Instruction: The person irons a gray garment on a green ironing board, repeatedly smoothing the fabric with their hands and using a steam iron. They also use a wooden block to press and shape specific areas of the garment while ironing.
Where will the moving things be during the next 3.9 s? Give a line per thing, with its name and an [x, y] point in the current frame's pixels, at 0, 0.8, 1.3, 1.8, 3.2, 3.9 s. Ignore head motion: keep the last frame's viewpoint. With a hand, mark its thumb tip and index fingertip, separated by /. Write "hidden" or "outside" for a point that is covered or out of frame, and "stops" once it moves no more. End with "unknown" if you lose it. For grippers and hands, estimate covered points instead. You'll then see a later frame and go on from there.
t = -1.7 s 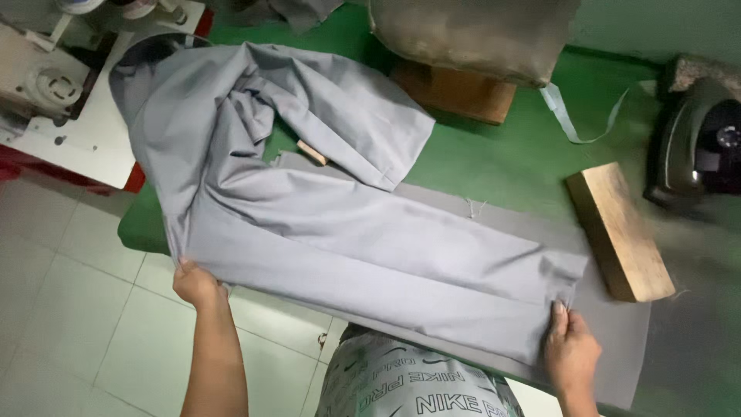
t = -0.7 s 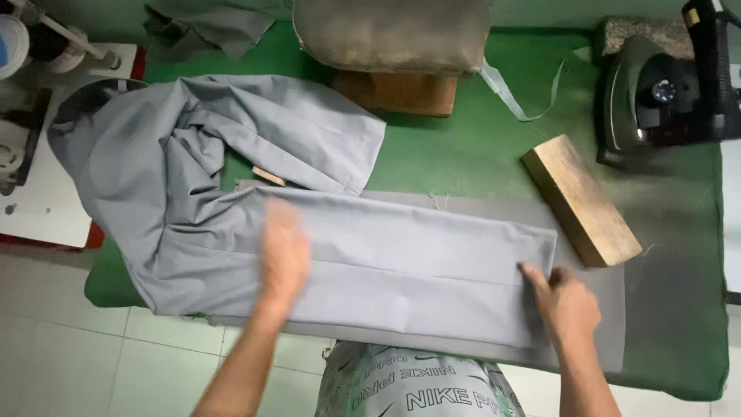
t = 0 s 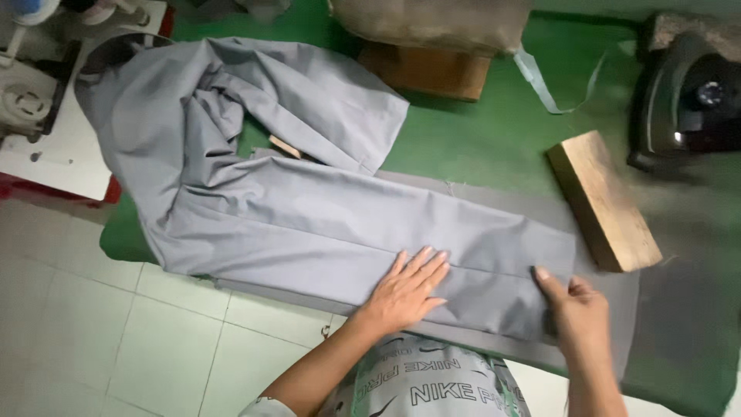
gray trousers: [284, 208] [273, 202] [290, 210] [294, 206] [260, 194] [281, 221]
left hand: [444, 303]/[447, 265] [304, 219]/[304, 207] [257, 191]/[254, 195] [271, 179]/[272, 176] [50, 180]/[61, 149] [190, 268]/[209, 282]
right hand: [539, 272]/[541, 283] [544, 281]/[552, 287] [546, 267]/[555, 294] [547, 268]/[563, 282] [677, 202]/[655, 199] [554, 265]/[560, 280]

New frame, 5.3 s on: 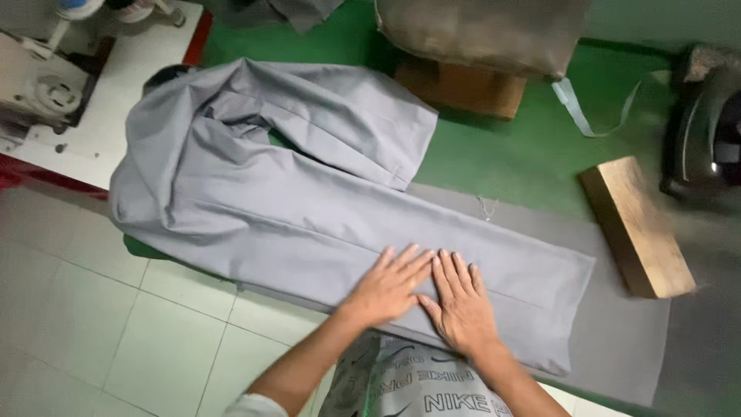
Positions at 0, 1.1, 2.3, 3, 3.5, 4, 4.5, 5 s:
gray trousers: [295, 208] [308, 201] [297, 202] [304, 205] [341, 219] [323, 228] [299, 199] [257, 186]
black steam iron: [706, 139] [706, 139] [706, 139] [706, 139] outside [623, 328] [403, 277] [301, 236]
left hand: [427, 300]/[435, 262] [531, 325]/[540, 311] [422, 268]/[429, 232] [525, 333]/[536, 306] [561, 336]/[575, 312] [459, 293]/[443, 250] [316, 244]/[305, 211] [242, 245]/[239, 238]
right hand: [420, 300]/[434, 258] [565, 351]/[573, 356] [477, 258]/[513, 232] [537, 323]/[564, 287] outside [621, 312]/[639, 298] [372, 282]/[412, 277] [261, 232]/[297, 226]

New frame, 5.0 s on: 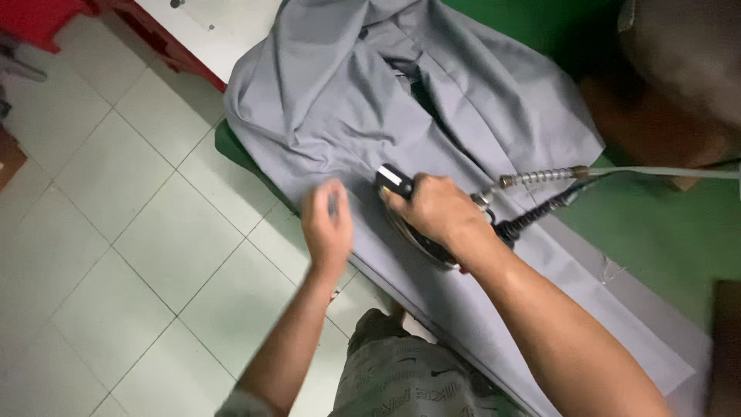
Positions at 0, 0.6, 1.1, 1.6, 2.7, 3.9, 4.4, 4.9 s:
gray trousers: [399, 145] [414, 176] [400, 163] [400, 163] [380, 181] [365, 158] [376, 168] [379, 180]
black steam iron: [428, 220] [510, 307] [597, 373] [594, 358] [589, 369] [485, 275] [457, 253] [617, 403]
thin wooden block: hidden hidden hidden hidden [458, 149] [481, 120] [492, 131] [492, 131]
padded pressing stand with wooden base: [683, 75] [683, 75] [683, 75] outside outside stops
left hand: [349, 196]/[348, 188] outside/[605, 378] outside outside/[688, 105] [493, 161]/[487, 159] [473, 150]/[482, 93] [352, 160]/[351, 150] [491, 311]/[503, 266]
right hand: [386, 197]/[416, 204] [465, 299]/[502, 288] [569, 373]/[594, 361] [581, 378]/[601, 362] [557, 377]/[585, 375] [435, 254]/[463, 264] [411, 245]/[436, 248] [595, 411]/[614, 395]

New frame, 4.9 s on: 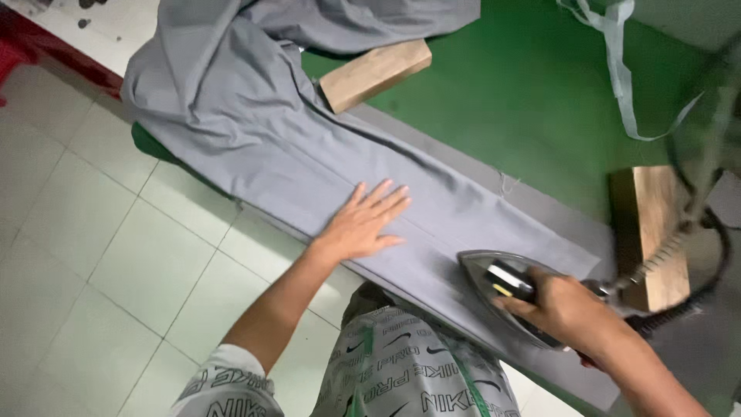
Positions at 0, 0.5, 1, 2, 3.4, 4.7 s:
gray trousers: [301, 151] [304, 148] [307, 136] [289, 115] [323, 131] [323, 131]
black steam iron: [527, 299] [519, 282] [457, 272] [371, 216] [567, 330] outside
thin wooden block: [375, 74] [375, 74] [375, 74] [375, 74] [452, 251] [551, 239]
left hand: [405, 241]/[411, 199] [448, 263]/[464, 205] [340, 204]/[347, 151] [316, 131]/[315, 113] [439, 269]/[472, 249] [542, 235]/[559, 239]
right hand: [496, 304]/[519, 291] [495, 256]/[529, 266] [411, 267]/[444, 267] [337, 202]/[351, 207] [572, 309]/[586, 313] outside

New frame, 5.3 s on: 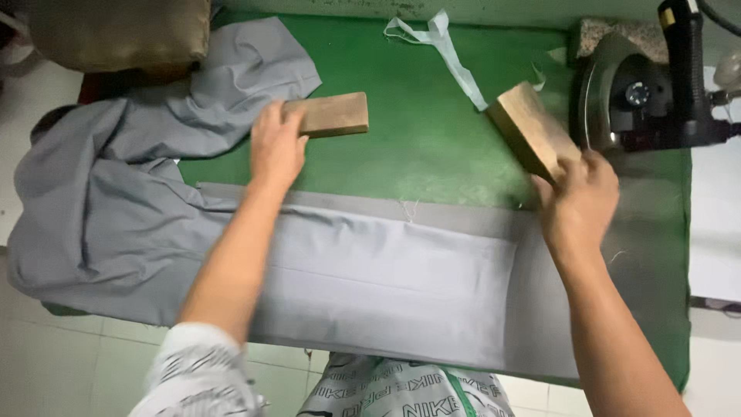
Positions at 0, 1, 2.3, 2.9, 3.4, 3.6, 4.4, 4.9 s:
gray trousers: [208, 232] [217, 232] [222, 233] [229, 233] [229, 229] [228, 223] [208, 215] [202, 212]
left hand: [305, 143]/[304, 115] [205, 179]/[202, 179] [335, 263]/[332, 234] [321, 255]/[300, 224] [173, 299]/[173, 306] [182, 295]/[187, 300] [235, 238]/[229, 238] [241, 240]/[236, 238]
right hand: [536, 185]/[561, 168] [531, 276]/[534, 284] [532, 242]/[540, 258] [530, 264]/[548, 274] [330, 239]/[339, 214] [297, 256]/[287, 240] [276, 285]/[263, 251] [267, 240]/[269, 232]

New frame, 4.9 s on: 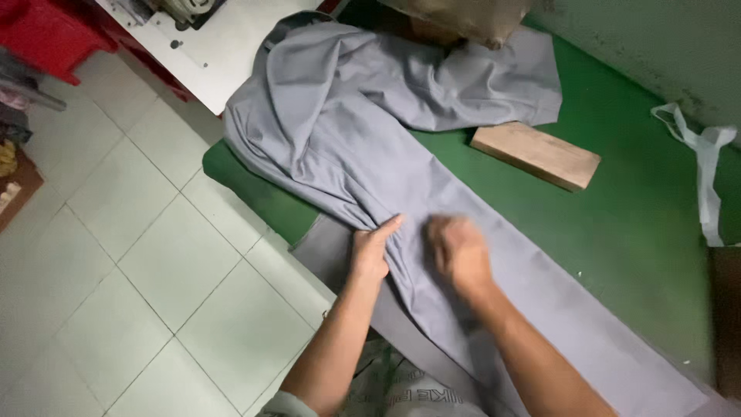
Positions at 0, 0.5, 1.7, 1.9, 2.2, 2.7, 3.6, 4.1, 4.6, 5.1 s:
gray trousers: [394, 174] [392, 184] [397, 186] [397, 185] [397, 188] [402, 196] [413, 203] [407, 201] [410, 197] [432, 213]
left hand: [404, 217]/[392, 208] [368, 233]/[358, 243] [399, 200]/[378, 190] [400, 209]/[378, 196] [386, 207]/[367, 201] [326, 216]/[301, 215] [405, 258]/[407, 213] [472, 320]/[493, 292] [580, 412]/[610, 396] outside/[581, 404]
right hand: [427, 232]/[430, 224] [451, 171]/[464, 181] [402, 270]/[407, 238] [402, 270]/[405, 237] [401, 269]/[402, 238] [390, 270]/[403, 234] outside [666, 416]/outside outside outside

